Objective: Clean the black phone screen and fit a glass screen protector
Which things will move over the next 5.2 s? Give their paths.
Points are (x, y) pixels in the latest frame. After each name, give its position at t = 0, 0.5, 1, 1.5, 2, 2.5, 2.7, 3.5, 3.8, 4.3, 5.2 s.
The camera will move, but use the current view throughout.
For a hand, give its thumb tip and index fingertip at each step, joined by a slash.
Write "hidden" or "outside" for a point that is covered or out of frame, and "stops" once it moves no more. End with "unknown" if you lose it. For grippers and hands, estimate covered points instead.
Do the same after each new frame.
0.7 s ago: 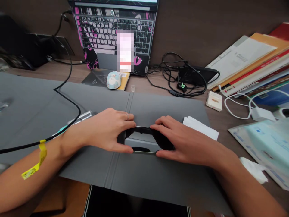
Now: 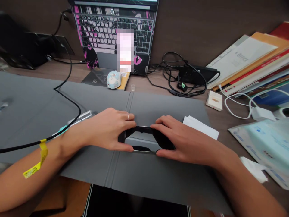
right hand: (159, 152)/(151, 130) (158, 155)/(152, 125) (173, 115)/(166, 123) (166, 120)/(173, 128) (167, 157)/(168, 134) (168, 154)/(168, 134) (167, 154)/(168, 134) (164, 137)/(167, 132) (163, 137)/(168, 132) (164, 125)/(167, 132) (159, 142)/(157, 148)

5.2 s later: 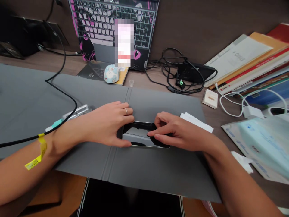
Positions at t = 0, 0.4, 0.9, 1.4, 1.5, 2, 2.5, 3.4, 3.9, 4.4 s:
clear glass screen protector: (145, 134) (146, 134) (145, 134) (141, 135) (139, 134) (137, 135) (138, 135) (139, 135) (139, 136) (141, 135)
right hand: (157, 137)/(155, 143) (153, 135)/(152, 142) (148, 135)/(143, 138) (144, 135)/(141, 138) (144, 135)/(138, 136) (139, 146)/(134, 135) (139, 155)/(132, 134) (137, 159)/(130, 134) (138, 157)/(132, 135) (146, 158)/(143, 137)

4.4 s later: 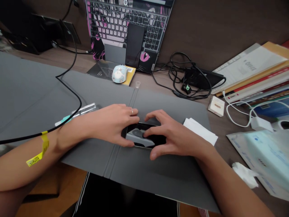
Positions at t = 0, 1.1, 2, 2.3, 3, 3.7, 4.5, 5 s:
clear glass screen protector: (144, 136) (149, 136) (152, 137) (153, 138) (155, 138) (163, 152) stops
folded white tissue: (201, 131) (201, 131) (201, 131) (201, 131) (201, 131) (189, 129) (147, 130) (149, 131)
left hand: (133, 143)/(132, 127) (141, 152)/(136, 126) (139, 152)/(134, 127) (138, 151)/(134, 128) (139, 141)/(136, 127) (137, 126)/(135, 126) (134, 105)/(145, 103) (134, 107)/(146, 106)
right hand: (149, 160)/(146, 138) (152, 160)/(152, 142) (160, 131)/(157, 141) (165, 131)/(165, 144) (171, 131)/(170, 143) (189, 136)/(191, 136) (114, 160)/(136, 126) (114, 170)/(137, 130)

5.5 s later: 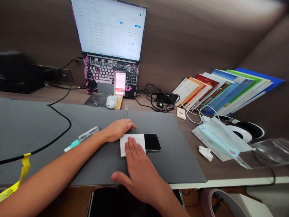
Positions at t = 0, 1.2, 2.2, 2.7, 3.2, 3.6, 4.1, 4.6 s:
folded white tissue: (133, 144) (135, 144) (156, 140) (132, 142) (153, 147) (156, 143) (158, 149) (161, 149)
left hand: (131, 123)/(136, 128) (135, 127)/(135, 132) (131, 130)/(133, 134) (127, 130)/(131, 132) (129, 131)/(130, 134) stops
right hand: (112, 169)/(125, 140) (112, 168)/(126, 141) (142, 156)/(148, 139) (113, 162)/(124, 147) (145, 157)/(145, 146) (147, 149)/(149, 143) (150, 154)/(151, 146) (153, 157)/(153, 146)

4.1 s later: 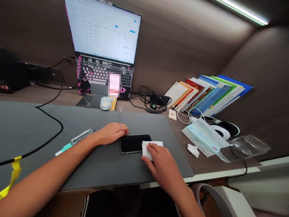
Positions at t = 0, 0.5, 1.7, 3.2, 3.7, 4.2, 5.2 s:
folded white tissue: (152, 149) (154, 149) (152, 144) (126, 152) (125, 144) (121, 140) (141, 134)
right hand: (144, 154)/(145, 146) (147, 156)/(147, 145) (144, 150)/(146, 145) (125, 156)/(125, 154) (122, 152)/(122, 147) (123, 144)/(121, 149) (143, 138)/(140, 141)

